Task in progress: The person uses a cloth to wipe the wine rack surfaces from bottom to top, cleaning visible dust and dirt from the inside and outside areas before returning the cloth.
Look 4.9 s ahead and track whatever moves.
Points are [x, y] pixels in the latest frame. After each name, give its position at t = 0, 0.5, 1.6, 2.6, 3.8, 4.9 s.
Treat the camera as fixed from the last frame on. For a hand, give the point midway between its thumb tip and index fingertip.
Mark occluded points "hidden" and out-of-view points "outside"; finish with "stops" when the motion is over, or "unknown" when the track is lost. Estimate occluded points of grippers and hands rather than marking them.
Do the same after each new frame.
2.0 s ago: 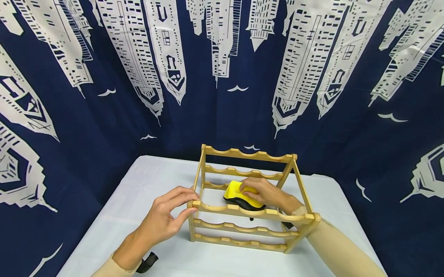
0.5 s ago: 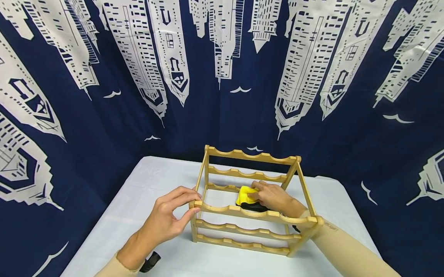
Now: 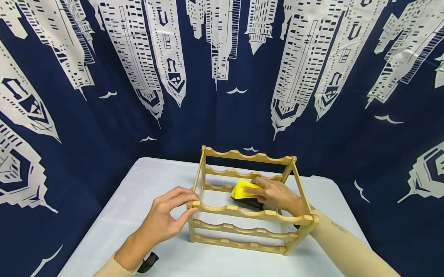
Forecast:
yellow and black cleaning cloth: [246, 193] [231, 181] [253, 179] [237, 164] [265, 182] [306, 206]
left hand: [203, 205] [203, 206] [204, 206] [203, 205] [203, 206] [290, 220]
right hand: [255, 193] [242, 181] [262, 183] [247, 165] [277, 182] [318, 207]

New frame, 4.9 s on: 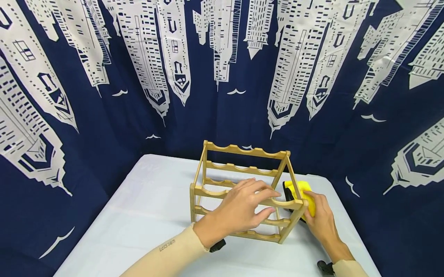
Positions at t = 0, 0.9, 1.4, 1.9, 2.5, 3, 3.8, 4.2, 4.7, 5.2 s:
wooden wine rack: [243, 191] [239, 190] [227, 185] [220, 185] [216, 183] stops
yellow and black cleaning cloth: [299, 198] [301, 202] [297, 203] [292, 208] [277, 211] [249, 214] [241, 219] [239, 237] [237, 246] [240, 235]
left hand: [282, 202] [288, 204] [268, 200] [250, 201] [237, 198] [237, 197] [238, 197] [238, 200] stops
right hand: [310, 198] [310, 202] [313, 200] [304, 204] [290, 206] [260, 208] [247, 215] [242, 233] [239, 241] [244, 232]

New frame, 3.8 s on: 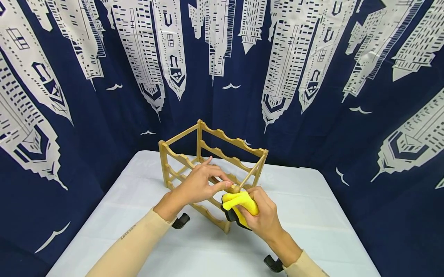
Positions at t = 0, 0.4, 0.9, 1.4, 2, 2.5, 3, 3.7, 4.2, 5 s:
wooden wine rack: [212, 175] [213, 175] [212, 175] [213, 174] [213, 174] [213, 175] [214, 175] [220, 175] [233, 176] [244, 176]
yellow and black cleaning cloth: [239, 208] [237, 226] [235, 236] [237, 225] [244, 204] [250, 208] [260, 210] [263, 211] [255, 215] [227, 210]
left hand: [235, 186] [236, 189] [235, 190] [236, 190] [236, 187] [245, 190] [247, 192] [238, 196] [232, 197] [225, 190]
right hand: [245, 203] [239, 223] [236, 232] [241, 221] [249, 197] [256, 203] [266, 205] [268, 207] [259, 210] [234, 204]

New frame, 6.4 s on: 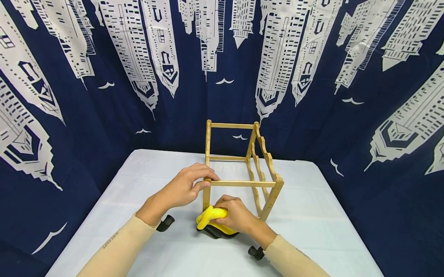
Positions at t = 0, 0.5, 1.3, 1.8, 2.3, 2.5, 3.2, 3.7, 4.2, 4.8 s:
yellow and black cleaning cloth: [216, 222] [222, 219] [225, 224] [222, 220] [220, 227] [228, 226] [237, 227] [216, 227] [217, 221] [227, 207]
right hand: [216, 216] [223, 214] [220, 216] [218, 209] [217, 219] [228, 219] [240, 221] [217, 220] [221, 213] [241, 198]

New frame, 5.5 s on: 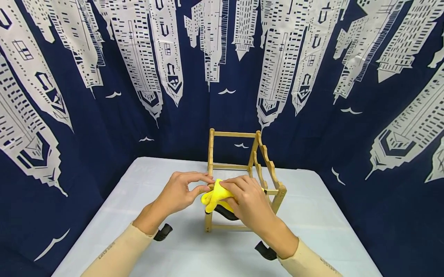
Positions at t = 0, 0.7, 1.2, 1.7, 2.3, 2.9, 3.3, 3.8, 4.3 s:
yellow and black cleaning cloth: [220, 199] [231, 201] [262, 203] [253, 204] [223, 204] [225, 204] [232, 200] [252, 197] [274, 193]
right hand: [226, 191] [236, 194] [267, 194] [253, 194] [221, 193] [225, 193] [235, 191] [257, 188] [286, 185]

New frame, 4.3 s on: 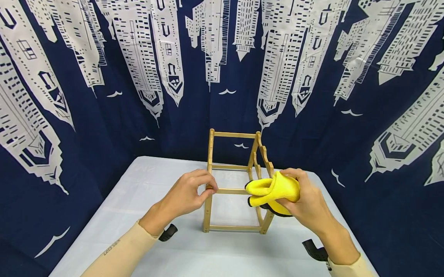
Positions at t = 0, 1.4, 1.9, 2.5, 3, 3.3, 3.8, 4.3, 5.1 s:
wooden wine rack: [239, 178] [226, 179] stops
yellow and black cleaning cloth: [274, 194] [293, 207] [268, 212] [257, 208] [254, 210] [251, 211] [249, 226] [249, 233] [249, 242]
left hand: [220, 192] [206, 184] [238, 189] [255, 190] stops
right hand: [285, 186] [296, 189] [274, 193] [272, 188] [264, 197] [259, 201] [258, 215] [257, 223] [253, 230]

